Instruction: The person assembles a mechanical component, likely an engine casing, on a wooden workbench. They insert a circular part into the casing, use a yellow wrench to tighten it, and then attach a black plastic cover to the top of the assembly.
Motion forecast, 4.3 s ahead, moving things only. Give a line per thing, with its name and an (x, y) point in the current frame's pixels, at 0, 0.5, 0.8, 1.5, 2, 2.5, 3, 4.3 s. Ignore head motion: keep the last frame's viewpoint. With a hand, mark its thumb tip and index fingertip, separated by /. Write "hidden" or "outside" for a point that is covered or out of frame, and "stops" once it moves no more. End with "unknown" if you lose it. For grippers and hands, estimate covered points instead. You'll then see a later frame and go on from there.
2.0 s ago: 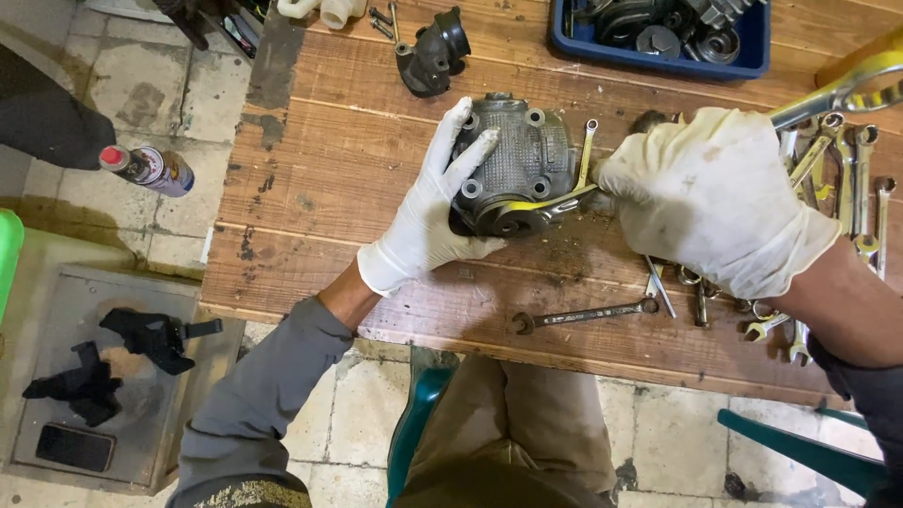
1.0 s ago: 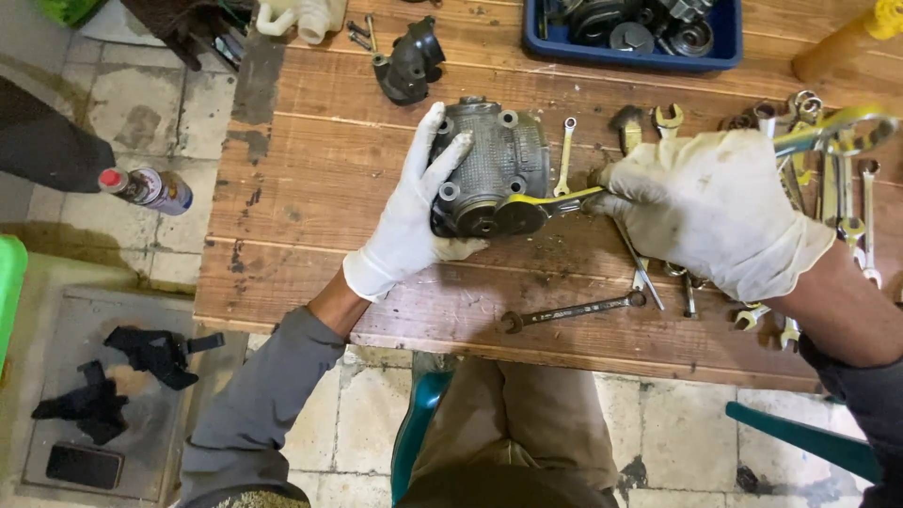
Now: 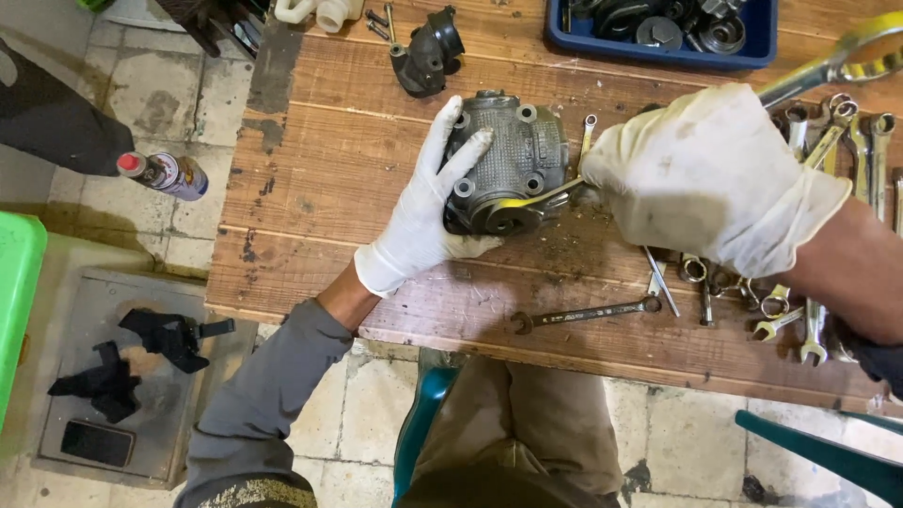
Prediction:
large shiny combination wrench: (684, 134) (684, 103) (687, 108) (785, 177) (782, 190) (780, 217) stops
left hand: (507, 235)/(486, 134) (506, 236)/(488, 140) (510, 236)/(490, 134) (510, 248)/(485, 124) (451, 182)/(444, 96) (471, 177)/(462, 94) (471, 188)/(457, 94) (451, 217)/(430, 165)
right hand: (644, 195)/(648, 189) (619, 141)/(621, 163) (580, 156)/(642, 201) (783, 194)/(776, 167) (780, 212)/(780, 144) (609, 278)/(642, 205) (491, 289)/(554, 207) (590, 311)/(603, 255)

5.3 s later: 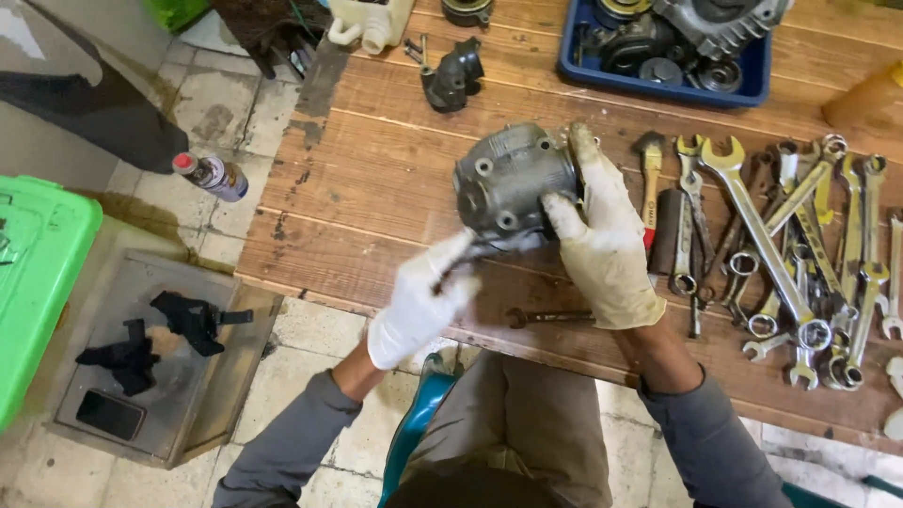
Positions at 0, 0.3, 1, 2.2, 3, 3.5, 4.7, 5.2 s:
gray metal engine cylinder head: (516, 183) (510, 193) (519, 192) (514, 195) (517, 204) (518, 205) (504, 193) (489, 174)
left hand: (477, 279)/(471, 234) (510, 331)/(492, 251) (477, 228)/(453, 163) (468, 211)/(470, 169) (476, 238)/(470, 196) (475, 239)/(470, 194) (482, 214)/(447, 185) (500, 216)/(448, 124)
right hand: (551, 198)/(578, 131) (545, 182)/(556, 130) (555, 187)/(562, 135) (462, 262)/(568, 171) (484, 249)/(575, 165) (485, 256)/(576, 175) (515, 208)/(518, 154) (470, 167)/(490, 165)

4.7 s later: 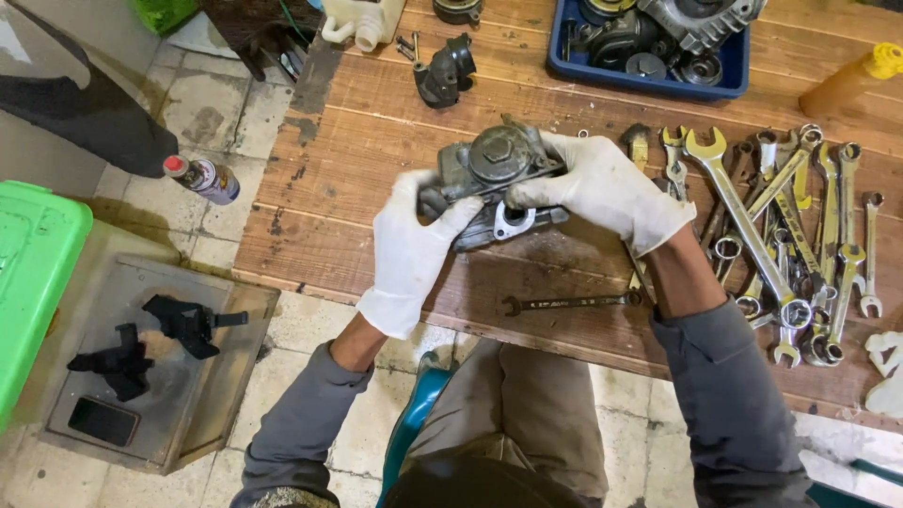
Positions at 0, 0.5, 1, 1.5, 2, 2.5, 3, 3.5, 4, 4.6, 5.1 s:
gray metal engine cylinder head: (497, 183) (483, 165) (483, 175) (480, 172) (481, 169) (484, 175) (484, 175) (484, 175) (484, 175) (484, 175) (514, 188)
black intake elbow cover: (444, 73) (444, 73) (444, 73) (447, 64) (454, 66) (446, 65) (452, 64) (437, 40) (414, 65) (444, 120) (469, 176)
left hand: (477, 202)/(442, 175) (494, 203)/(442, 114) (466, 203)/(433, 119) (465, 90)/(436, 31) (473, 93)/(439, 46) (460, 80)/(428, 44) (470, 88)/(435, 44) (456, 57)/(437, 29) (394, 90)/(436, 30) (446, 145)/(463, 77) (462, 203)/(503, 148)
right hand: (508, 194)/(510, 143) (465, 155)/(484, 154) (474, 166)/(501, 102) (484, 160)/(502, 99) (510, 148)/(506, 98) unknown

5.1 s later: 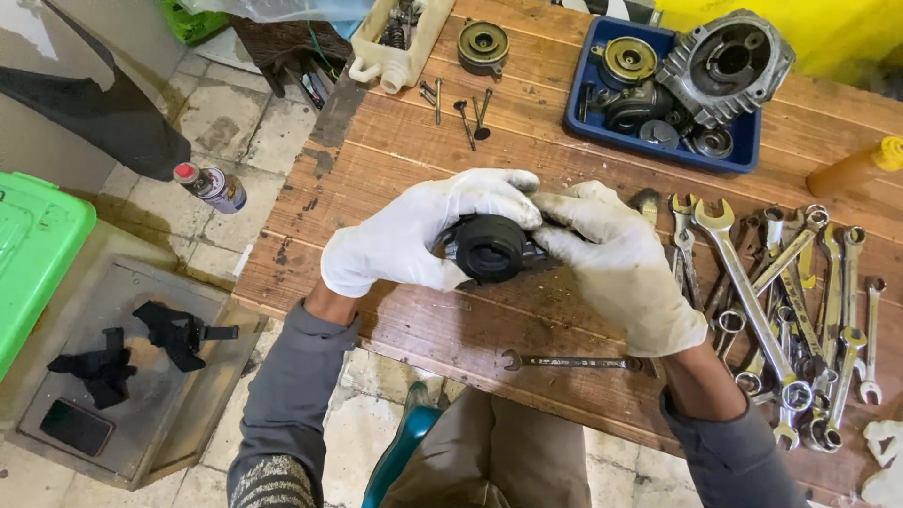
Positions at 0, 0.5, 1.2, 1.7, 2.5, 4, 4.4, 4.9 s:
gray metal engine cylinder head: (528, 247) (511, 219) (529, 223) (525, 227) (519, 238) (516, 235) (523, 247) (519, 268)
black intake elbow cover: (490, 246) (489, 255) (493, 248) (492, 258) (468, 251) (464, 243) (465, 252) (461, 256)
long metal bolt: (437, 100) (437, 100) (437, 100) (437, 100) (437, 100) (498, 102) (506, 183) (495, 202)
left hand: (481, 274)/(527, 225) (484, 262)/(533, 233) (519, 291)/(482, 206) (529, 260)/(481, 214) (510, 260)/(474, 203) (503, 253)/(470, 203) (502, 263)/(472, 209) (498, 270)/(469, 213)
right hand: (537, 238)/(529, 204) (497, 261)/(523, 249) (550, 265)/(568, 147) (521, 280)/(555, 170) (529, 97)/(522, 81) (499, 39)/(482, 27) (523, 129)/(508, 108) (501, 150)/(491, 140)

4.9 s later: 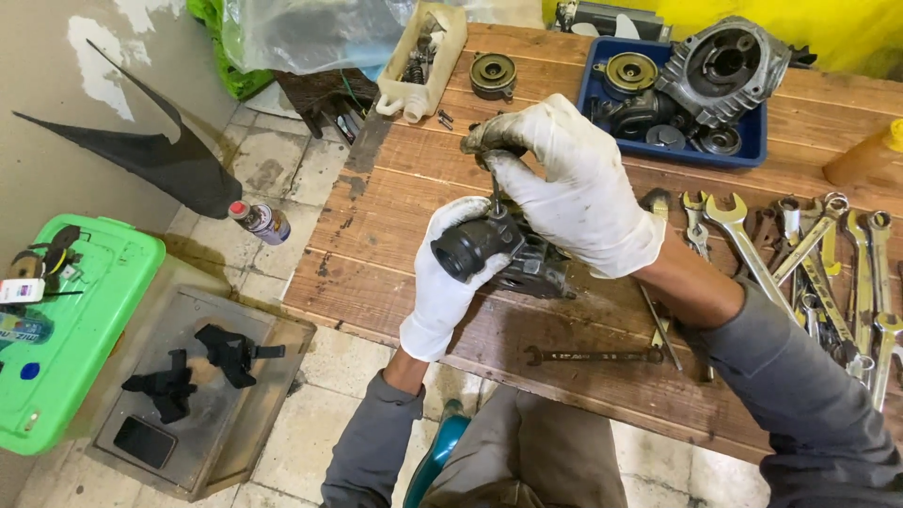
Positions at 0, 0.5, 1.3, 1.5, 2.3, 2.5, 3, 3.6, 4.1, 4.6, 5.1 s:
left hand: (505, 254)/(478, 207) (505, 256)/(477, 211) (517, 264)/(485, 211) (519, 266)/(487, 213) (513, 249)/(480, 199) (514, 250)/(483, 202) stops
right hand: (495, 146)/(484, 138) (483, 168)/(482, 161) (490, 164)/(510, 164) (498, 177)/(504, 166) (501, 191)/(507, 179) (506, 192)/(510, 179) (503, 193)/(517, 175) (479, 178)/(507, 183) (527, 199)/(515, 196) (492, 201)/(513, 192) (503, 201)/(515, 195)

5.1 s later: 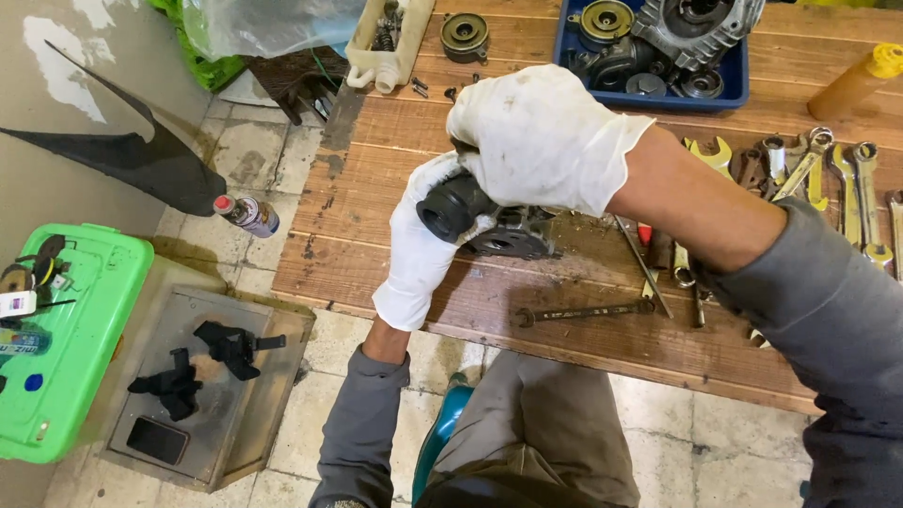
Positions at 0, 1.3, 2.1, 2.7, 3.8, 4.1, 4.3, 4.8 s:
left hand: (492, 216)/(456, 160) (487, 220)/(451, 157) (489, 221)/(444, 148) (489, 223)/(440, 145) stops
right hand: (476, 158)/(488, 151) (464, 160)/(446, 114) (455, 172)/(448, 121) (462, 158)/(449, 133) (462, 161)/(452, 124) (459, 167)/(455, 128) (466, 151)/(452, 124) (463, 160)/(453, 133)

